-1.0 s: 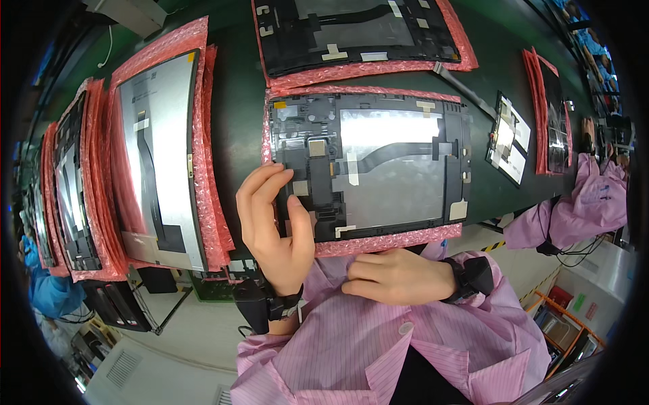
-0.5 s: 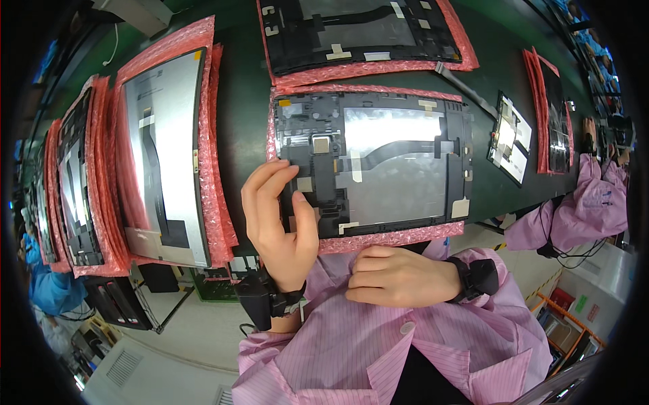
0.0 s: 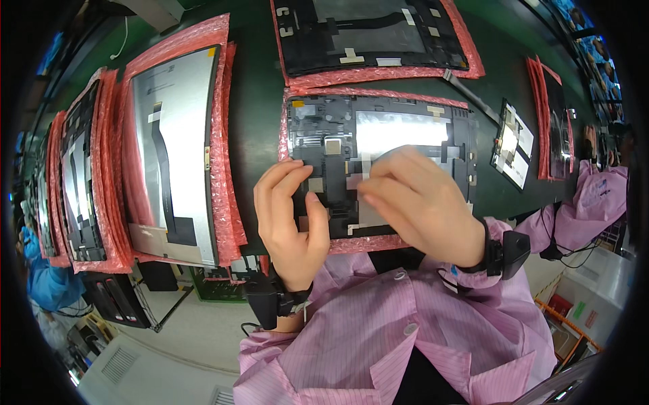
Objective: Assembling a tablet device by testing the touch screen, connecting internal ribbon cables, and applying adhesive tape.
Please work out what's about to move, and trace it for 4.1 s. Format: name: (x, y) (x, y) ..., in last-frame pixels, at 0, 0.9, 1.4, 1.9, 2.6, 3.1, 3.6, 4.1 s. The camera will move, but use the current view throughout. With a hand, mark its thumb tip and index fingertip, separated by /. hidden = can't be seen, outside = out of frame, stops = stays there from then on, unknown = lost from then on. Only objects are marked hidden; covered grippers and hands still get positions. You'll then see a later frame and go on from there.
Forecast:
black tablet ribbon cable with white tab: (390, 155) hidden hidden hidden (462, 158) (474, 158) (458, 152) (460, 148)
gray test ribbon cable: (473, 97) (473, 97) (473, 97) (473, 97) (473, 97) (473, 97) (471, 111) (497, 114)
right hand: (380, 205)/(374, 189) (365, 180)/(345, 177) (358, 179)/(344, 177) (360, 177)/(356, 165) (481, 163)/(491, 169) (494, 138)/(506, 104) (448, 105)/(451, 102) (472, 117)/(470, 105)

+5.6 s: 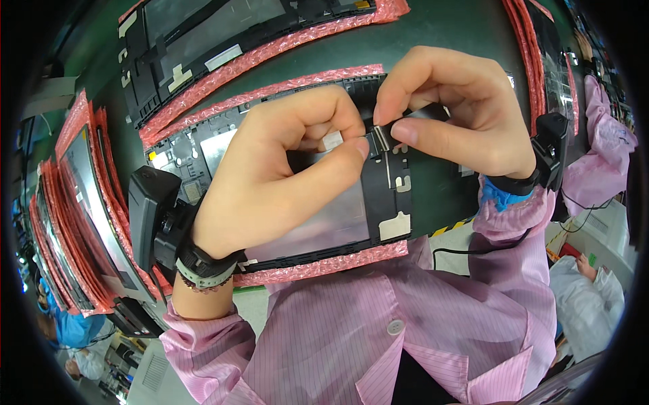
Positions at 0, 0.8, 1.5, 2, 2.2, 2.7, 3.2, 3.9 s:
gray test ribbon cable: (424, 113) (424, 112) (422, 110) (422, 108) (421, 108) (415, 109) (412, 107) (409, 113)
right hand: (406, 134)/(386, 116) (397, 133)/(388, 116) (392, 131)/(385, 115) (391, 132)/(383, 116) (389, 133)/(382, 115) (392, 134)/(374, 120) (388, 134)/(373, 121) (382, 143)/(369, 126)

